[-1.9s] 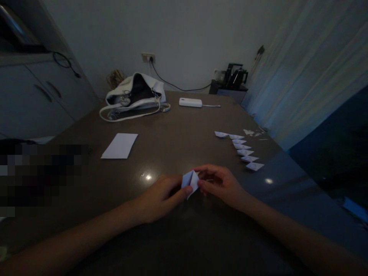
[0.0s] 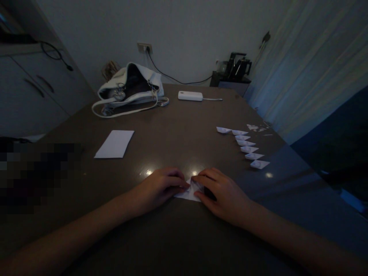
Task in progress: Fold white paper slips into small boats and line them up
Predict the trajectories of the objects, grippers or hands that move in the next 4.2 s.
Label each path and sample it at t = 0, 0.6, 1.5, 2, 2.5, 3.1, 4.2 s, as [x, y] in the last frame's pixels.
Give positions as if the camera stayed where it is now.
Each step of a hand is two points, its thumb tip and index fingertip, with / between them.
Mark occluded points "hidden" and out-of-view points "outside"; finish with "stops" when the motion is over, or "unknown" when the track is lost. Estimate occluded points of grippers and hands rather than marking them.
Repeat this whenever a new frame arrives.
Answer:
right hand: [198, 193]/[192, 184] [197, 192]/[191, 184] [197, 193]/[188, 182] [197, 193]/[187, 183] [197, 193]/[193, 179] [198, 186]/[202, 178] [198, 183]/[195, 187]

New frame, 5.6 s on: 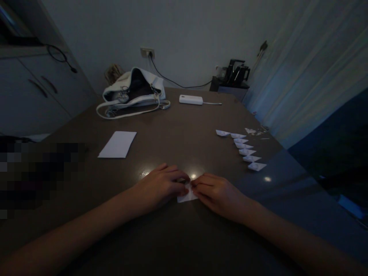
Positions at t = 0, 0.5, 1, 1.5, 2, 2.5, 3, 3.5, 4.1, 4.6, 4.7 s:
left hand: [184, 191]/[187, 195] [183, 191]/[186, 194] [183, 189]/[193, 188] [187, 202]/[194, 192] [189, 202]/[190, 193] [188, 201]/[190, 192] [187, 192]/[191, 191] [186, 191]/[189, 186] [176, 195]/[186, 199] [166, 195]/[176, 202] [168, 197]/[176, 203]
right hand: [196, 193]/[192, 195] [200, 194]/[197, 197] [209, 199]/[205, 198] [200, 202]/[196, 194] [198, 198]/[197, 197] [198, 195]/[197, 195] [197, 187]/[198, 190] [196, 186]/[194, 188] [206, 188]/[197, 195] [214, 188]/[205, 195] [213, 189]/[206, 196]

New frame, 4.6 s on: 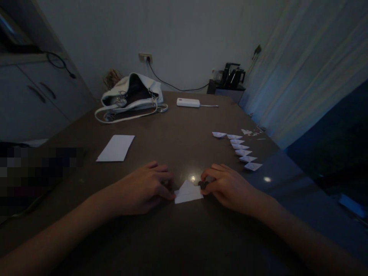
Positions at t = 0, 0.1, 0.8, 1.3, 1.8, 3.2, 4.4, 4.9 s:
folded white paper slip: [189, 193] [188, 193] [188, 193] [187, 192] [189, 185] [187, 196] [187, 191] [186, 192]
left hand: [164, 197]/[174, 203] [166, 198]/[174, 204] [165, 198]/[173, 203] [178, 198]/[178, 193] [180, 191]/[181, 191] [177, 202]/[178, 205] [179, 194]/[184, 199] [163, 200]/[172, 206]
right hand: [211, 188]/[202, 196] [210, 190]/[203, 197] [207, 192]/[202, 196] [196, 193]/[193, 187] [194, 189]/[193, 186] [196, 199]/[193, 201] [197, 193]/[186, 200] [212, 189]/[200, 198]

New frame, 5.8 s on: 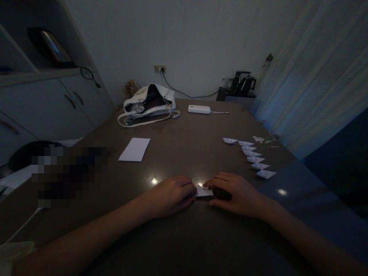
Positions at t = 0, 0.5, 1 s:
left hand: [192, 197]/[195, 196] [204, 194]/[204, 195] [206, 194]/[204, 193]
right hand: [211, 202]/[205, 190] [205, 185]/[206, 189] [205, 187]/[205, 186]

